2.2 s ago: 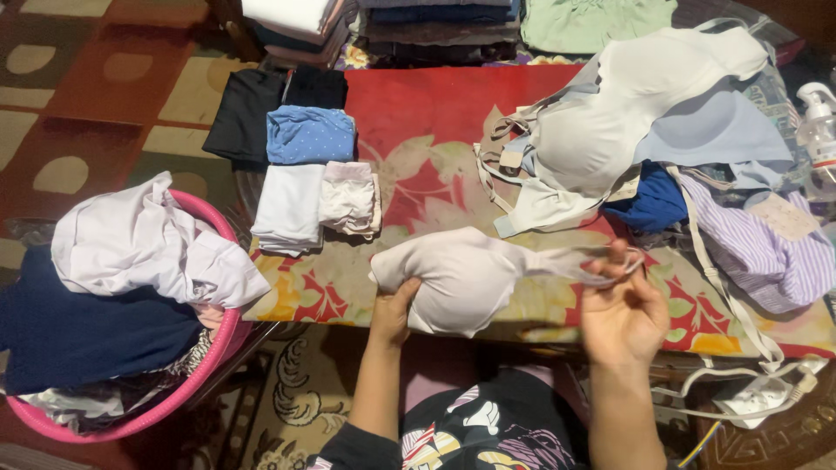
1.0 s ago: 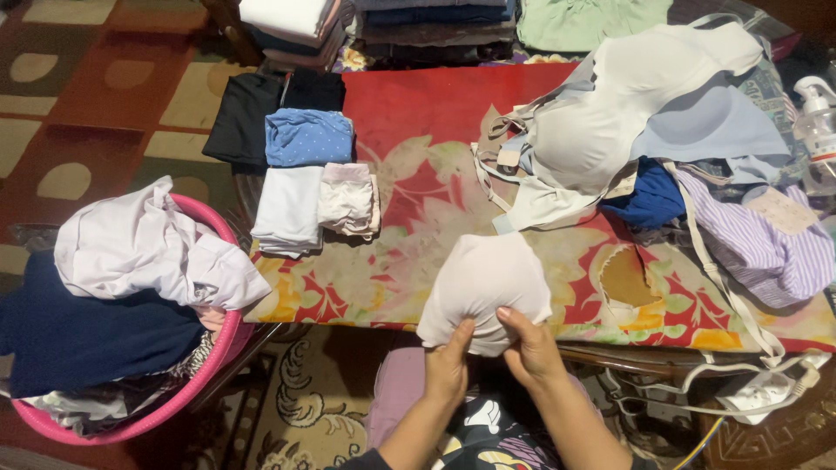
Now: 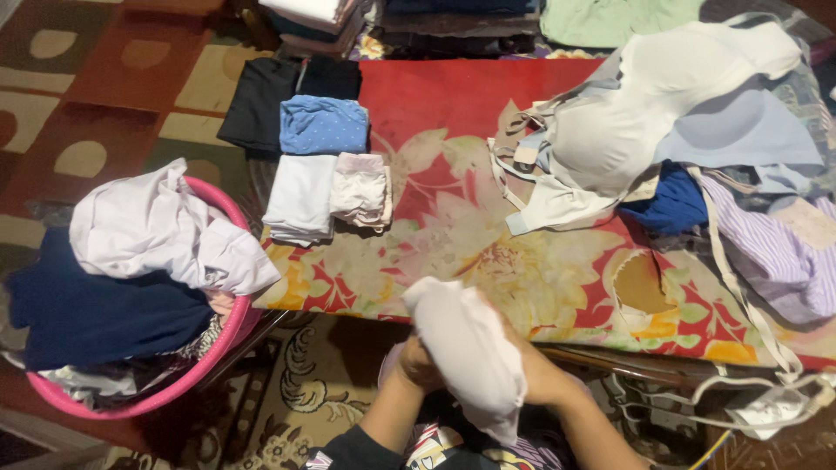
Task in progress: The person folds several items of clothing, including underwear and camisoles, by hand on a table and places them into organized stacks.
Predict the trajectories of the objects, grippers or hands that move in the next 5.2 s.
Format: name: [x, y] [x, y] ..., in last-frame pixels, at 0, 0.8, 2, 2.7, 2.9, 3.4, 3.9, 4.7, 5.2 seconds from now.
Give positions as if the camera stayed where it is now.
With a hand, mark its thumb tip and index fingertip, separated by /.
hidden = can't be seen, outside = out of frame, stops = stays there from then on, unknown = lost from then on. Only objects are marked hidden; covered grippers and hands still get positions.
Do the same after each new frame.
pale pink bra: [468, 352] [428, 305] [442, 289] [352, 254] [308, 225] [228, 90] [268, 93] [275, 112] [275, 112]
white bra: [640, 107] [640, 107] [640, 107] [640, 107] [640, 107] [640, 107] [640, 107] [640, 107] [649, 124]
left hand: [455, 354]/[470, 307] [400, 314]/[404, 287] [423, 293]/[428, 272] [330, 258]/[337, 239] [289, 223]/[289, 207] [234, 87]/[225, 74] [269, 87]/[237, 65] [455, 207]/[437, 178] [496, 273]/[483, 252]
right hand: [481, 385]/[489, 296] [469, 327]/[456, 303] [413, 297]/[412, 269] [368, 252]/[363, 237] [328, 224]/[321, 210] [356, 239]/[344, 243] [370, 240]/[349, 255] [457, 266]/[446, 262] [636, 166]/[652, 167]

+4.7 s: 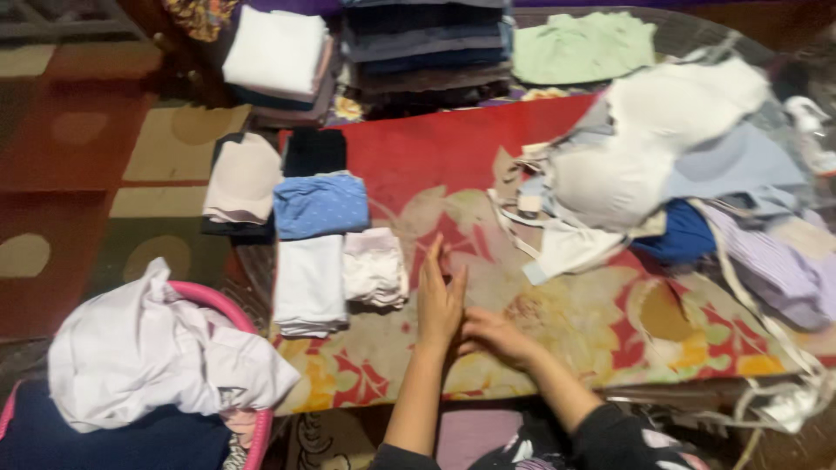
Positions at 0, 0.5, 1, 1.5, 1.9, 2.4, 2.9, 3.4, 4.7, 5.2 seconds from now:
white bra: [634, 154] [618, 151] [573, 336] [536, 401] [543, 391] [535, 365] [499, 328] [543, 338] [523, 333] [480, 344]
left hand: [463, 268]/[437, 239] [509, 322]/[492, 302] [544, 357]/[545, 310] [538, 398]/[537, 356] [510, 386]/[520, 359] [532, 399]/[519, 353] [522, 376]/[510, 337] [510, 383]/[473, 322] [520, 366]/[494, 333] [473, 381]/[465, 352]
right hand: [468, 320]/[454, 317] [627, 195]/[641, 193] [618, 389]/[590, 360] [577, 364]/[554, 345] [583, 365]/[584, 341] [574, 324]/[564, 303] [587, 350]/[544, 319] [602, 354]/[569, 309] [558, 356]/[540, 328] [596, 389]/[571, 325]

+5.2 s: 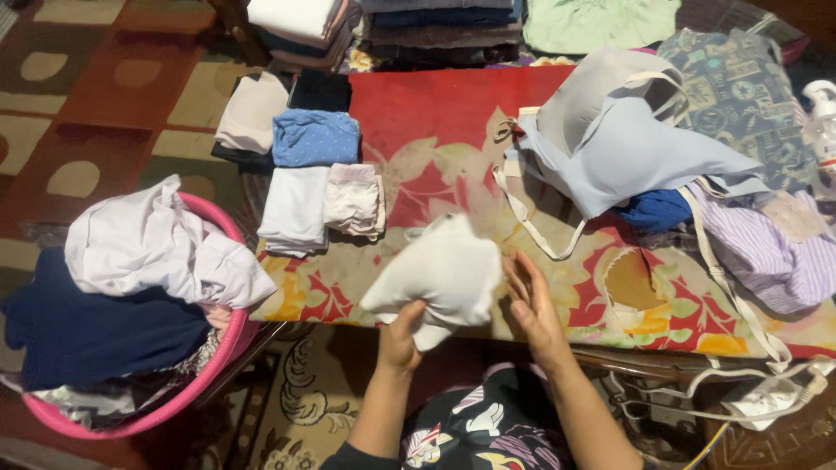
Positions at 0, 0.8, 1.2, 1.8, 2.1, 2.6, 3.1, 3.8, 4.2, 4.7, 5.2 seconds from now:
white bra: [438, 278] [464, 276] [374, 259] [232, 101] [256, 107] [254, 108] [259, 112] stops
light blue bra: [636, 154] [636, 154] [636, 154] [636, 154] [636, 154] [636, 154] [636, 154] [636, 154] [612, 177] [564, 278] [561, 289]
left hand: [422, 305]/[421, 282] [450, 318]/[436, 278] [349, 278]/[351, 261] [214, 98]/[217, 100] [239, 113]/[213, 123] [285, 121]/[267, 95] [262, 92]/[232, 59] [485, 266]/[471, 235] [487, 270]/[469, 239] [500, 321]/[494, 298] [500, 326]/[520, 348]
right hand: [522, 313]/[520, 264] [494, 290]/[477, 267] [416, 260]/[405, 244] [368, 257]/[349, 269] [375, 254]/[354, 266] [374, 252]/[354, 264] [368, 245]/[347, 257] [566, 239]/[568, 233] [590, 216]/[589, 216] [618, 276]/[614, 236] [527, 306]/[524, 293]

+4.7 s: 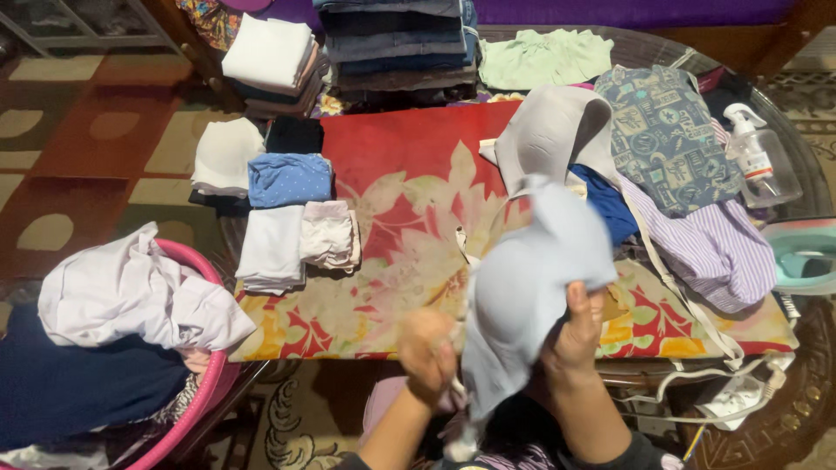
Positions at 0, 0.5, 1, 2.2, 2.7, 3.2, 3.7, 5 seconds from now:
light blue bra: [529, 294] [531, 304] [512, 276] [491, 295] [490, 304] [477, 284] [488, 320] [442, 303]
left hand: [463, 341]/[457, 318] [469, 346]/[491, 367] [470, 321]/[438, 274] [469, 308]/[468, 271] [461, 317]/[470, 291] [456, 316]/[451, 288] [443, 304]/[408, 233] [420, 324]/[410, 298]
right hand: [567, 288]/[563, 251] [493, 324]/[491, 311] [473, 296]/[471, 284] [525, 258]/[528, 236] [520, 234]/[523, 224] [512, 288]/[482, 281] [496, 312]/[491, 300] [481, 312]/[490, 288]

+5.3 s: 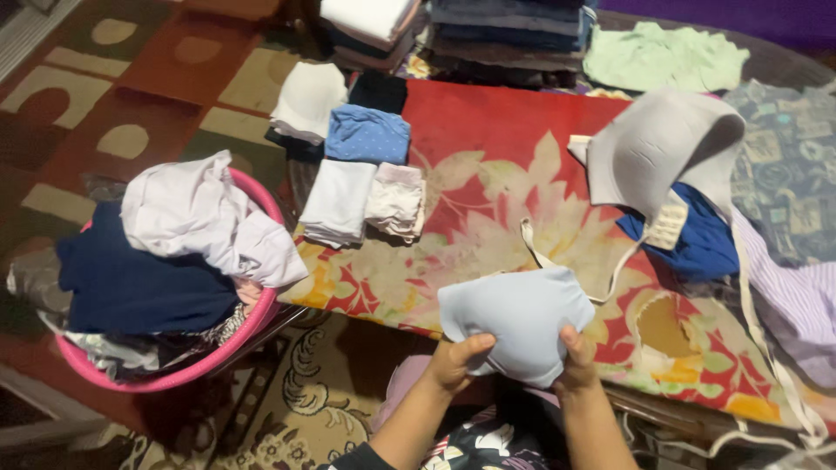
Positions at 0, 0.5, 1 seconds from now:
light blue bra: [516, 320] [453, 278] [374, 183]
left hand: [489, 340]/[496, 300] [429, 299]/[438, 279] [370, 209]/[361, 191]
right hand: [560, 333]/[537, 283] [489, 265]/[474, 253] [400, 192]/[393, 179]

